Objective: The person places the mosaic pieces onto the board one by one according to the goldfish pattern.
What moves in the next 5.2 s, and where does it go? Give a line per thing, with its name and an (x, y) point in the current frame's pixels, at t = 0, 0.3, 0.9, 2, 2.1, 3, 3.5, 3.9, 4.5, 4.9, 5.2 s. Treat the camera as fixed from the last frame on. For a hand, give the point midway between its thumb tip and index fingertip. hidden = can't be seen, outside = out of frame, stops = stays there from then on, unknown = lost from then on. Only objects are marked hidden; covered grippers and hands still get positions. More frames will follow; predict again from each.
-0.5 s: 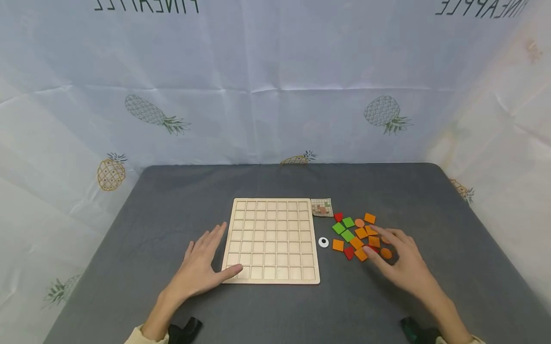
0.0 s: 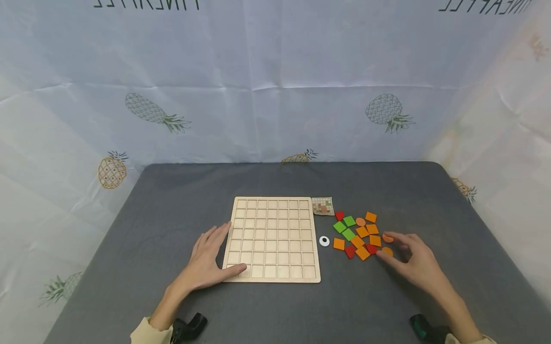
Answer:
orange round mosaic piece: (387, 252) (387, 252) (387, 252) (370, 238) (367, 237) (304, 224) (267, 228) (244, 239) (236, 245) stops
right hand: (383, 248) (383, 253) (387, 254) (370, 244) (366, 242) (302, 227) (263, 231) (241, 242) (232, 249) stops

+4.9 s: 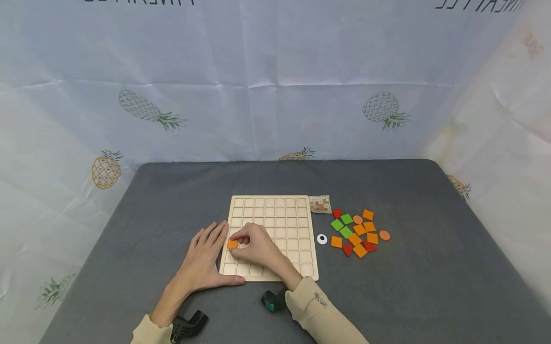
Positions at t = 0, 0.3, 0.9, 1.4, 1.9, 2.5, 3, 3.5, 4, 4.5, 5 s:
right hand: (229, 248) (229, 247) (229, 247) (230, 242) (252, 227) (317, 220) (352, 228) (381, 230) (384, 236) (385, 241) (385, 240)

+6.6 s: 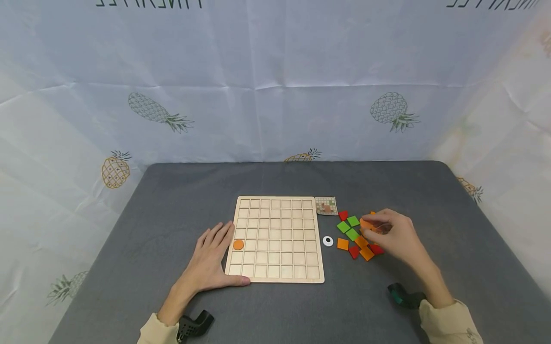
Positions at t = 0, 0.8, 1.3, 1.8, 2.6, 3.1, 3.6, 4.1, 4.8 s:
salmon-orange round mosaic piece: (367, 225) (325, 214) (290, 213) (257, 215) (244, 220) stops
right hand: (364, 229) (324, 217) (287, 216) (253, 218) (240, 224) stops

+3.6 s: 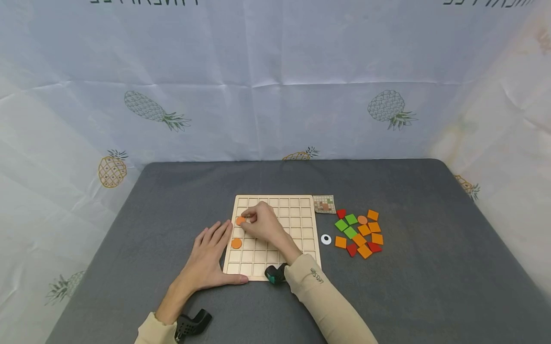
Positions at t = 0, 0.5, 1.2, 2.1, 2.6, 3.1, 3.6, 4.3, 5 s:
right hand: (239, 221) (239, 222) (237, 219) (289, 211) (334, 212) (359, 216) (361, 221) (363, 222) (357, 220)

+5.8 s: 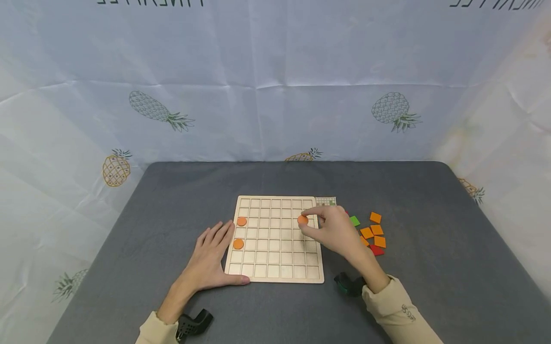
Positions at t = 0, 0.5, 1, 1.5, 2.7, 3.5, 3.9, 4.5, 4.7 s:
salmon-orange round mosaic piece: (302, 220) (267, 236) (253, 250) (249, 256) stops
right hand: (301, 223) (264, 240) (251, 255) (246, 261) (243, 262) (251, 255) (271, 251) (323, 251) (334, 254)

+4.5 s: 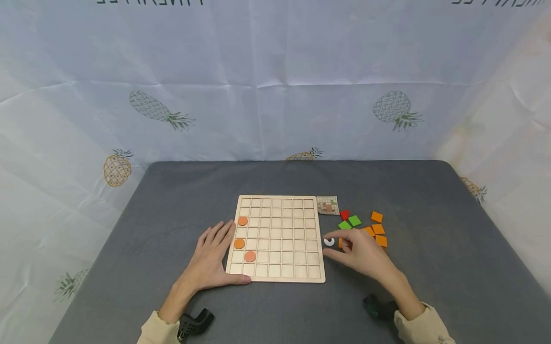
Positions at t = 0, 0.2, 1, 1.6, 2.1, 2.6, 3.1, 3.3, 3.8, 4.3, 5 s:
red quarter-circle mosaic piece: hidden hidden (355, 252) (349, 259) (346, 259) (346, 256) (342, 255) (338, 254) (329, 251) (307, 245) (269, 254)
right hand: (324, 251) (335, 253) (354, 258) (355, 274) (348, 268) (349, 266) (345, 263) (342, 262) (332, 258) (311, 253) (272, 261)

